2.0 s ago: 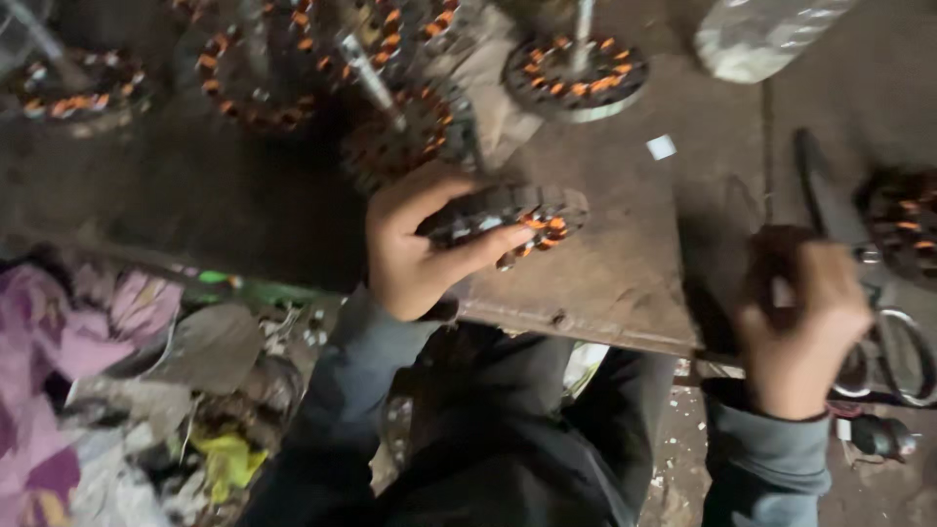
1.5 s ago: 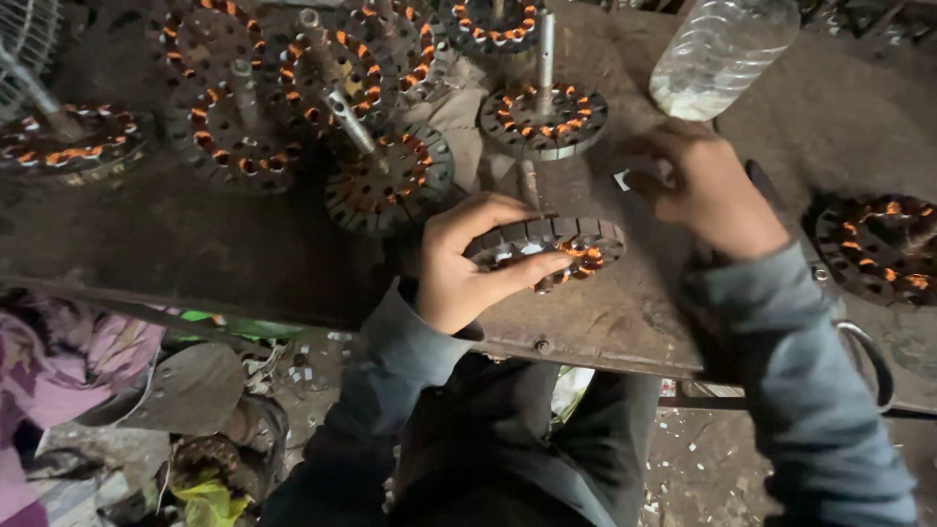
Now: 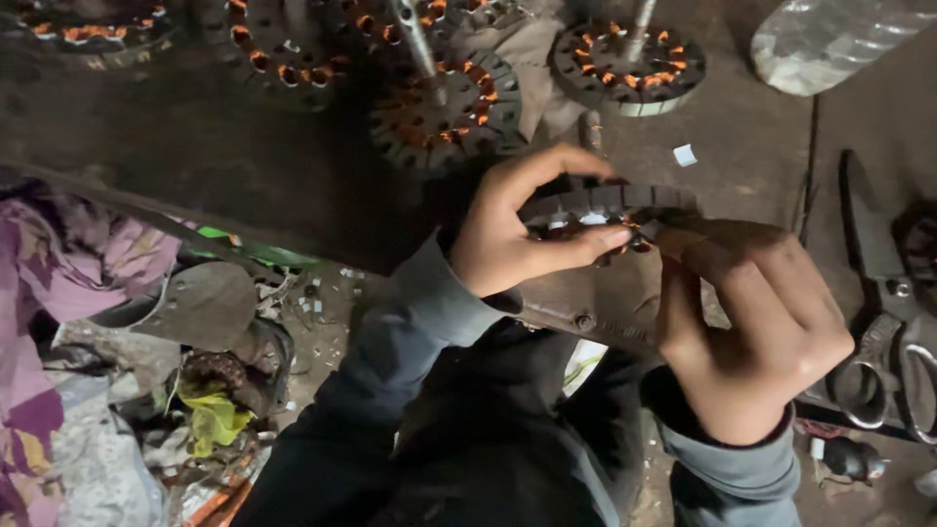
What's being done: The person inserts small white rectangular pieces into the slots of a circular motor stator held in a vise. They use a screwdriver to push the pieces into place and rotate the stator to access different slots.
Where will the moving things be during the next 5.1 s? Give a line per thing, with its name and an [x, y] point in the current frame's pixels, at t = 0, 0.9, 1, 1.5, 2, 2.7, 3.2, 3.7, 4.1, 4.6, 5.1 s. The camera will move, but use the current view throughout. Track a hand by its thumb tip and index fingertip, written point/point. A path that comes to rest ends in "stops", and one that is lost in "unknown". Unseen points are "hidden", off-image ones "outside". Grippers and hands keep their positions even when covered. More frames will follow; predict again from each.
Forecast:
round motor stator with copper coils and shaft: [608, 217] [605, 207] [603, 210] [597, 209] [611, 273] [627, 242] [644, 205] [646, 208] [633, 217] stops
blue-handled screwdriver: hidden hidden hidden hidden [800, 239] [800, 239] [917, 235] [861, 167] [757, 173] [908, 214] [830, 227]
small white rectangular piece: [644, 239] [632, 227] [630, 226] [623, 220] hidden hidden [650, 182] [650, 189] [635, 205] [631, 205] [628, 212]
left hand: [615, 243]/[607, 182] [608, 241]/[609, 177] [603, 247]/[606, 181] [609, 244]/[587, 181] [614, 299]/[608, 241] [617, 271]/[619, 210] [656, 230]/[646, 148] [649, 239]/[642, 152] [642, 241]/[633, 176] [637, 232]/[634, 174] [633, 237]/[630, 179]
right hand: [681, 250]/[684, 243] [674, 240]/[651, 232] [677, 250]/[650, 233] [630, 267]/[662, 176] [614, 293]/[659, 256] [745, 266]/[809, 250] [867, 277]/[893, 260] outside/[929, 180] [837, 156]/[809, 183] outside outside/[897, 240]

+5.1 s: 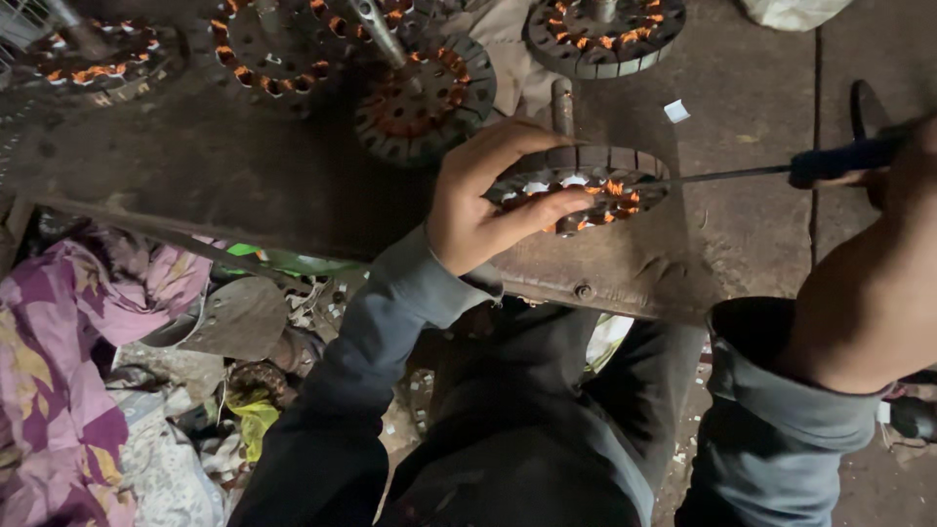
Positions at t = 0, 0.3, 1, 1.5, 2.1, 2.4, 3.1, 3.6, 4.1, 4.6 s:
round motor stator with copper coils and shaft: [578, 189] [572, 196] [562, 201] [544, 202] [570, 186] [558, 193] [549, 200] [549, 196] [550, 204] [559, 204]
blue-handled screwdriver: [794, 168] [744, 154] [816, 156] [767, 191] hidden hidden [743, 185] stops
small white rectangular piece: [574, 181] [568, 190] [547, 198] [530, 191] hidden hidden hidden hidden hidden hidden
small white rectangular piece: [676, 111] [676, 111] [676, 111] [676, 111] hidden hidden [640, 202] [623, 211] [608, 218] hidden
left hand: [584, 205]/[569, 149] [578, 213]/[564, 158] [553, 226]/[525, 173] [552, 220]/[504, 162] [570, 196]/[570, 173] [542, 197]/[549, 178] [530, 213]/[542, 192] [537, 216]/[545, 192] [554, 228]/[557, 211] [543, 233]/[548, 221]
right hand: [922, 192]/[868, 172] [853, 155]/[849, 139] [661, 187]/[661, 147] [822, 225]/[835, 215] [707, 148]/[676, 95] [719, 119]/[712, 85] [611, 202]/[645, 207] [603, 217]/[600, 218] [602, 239]/[592, 222] [606, 249]/[585, 224]

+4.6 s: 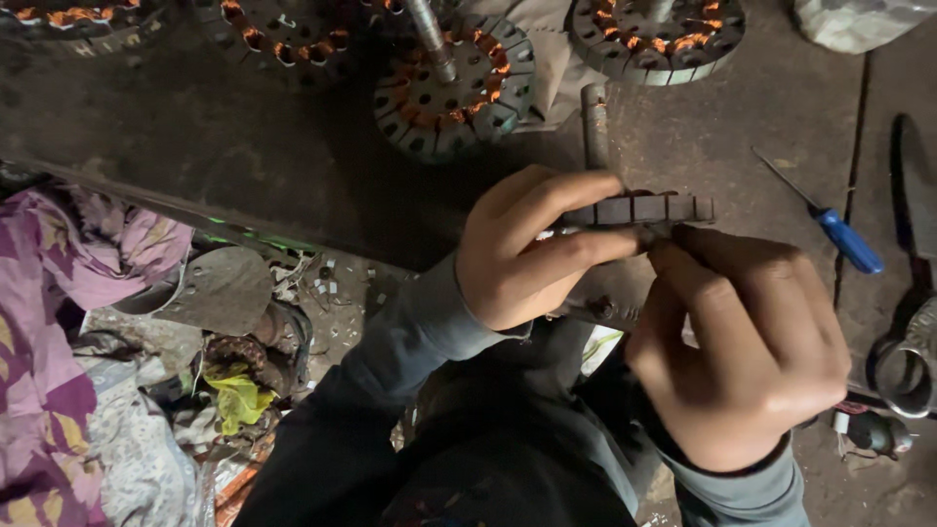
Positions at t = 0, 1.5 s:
left hand: [601, 243]/[618, 234] [649, 221]/[625, 201]
right hand: [683, 276]/[669, 249] [721, 255]/[710, 219]

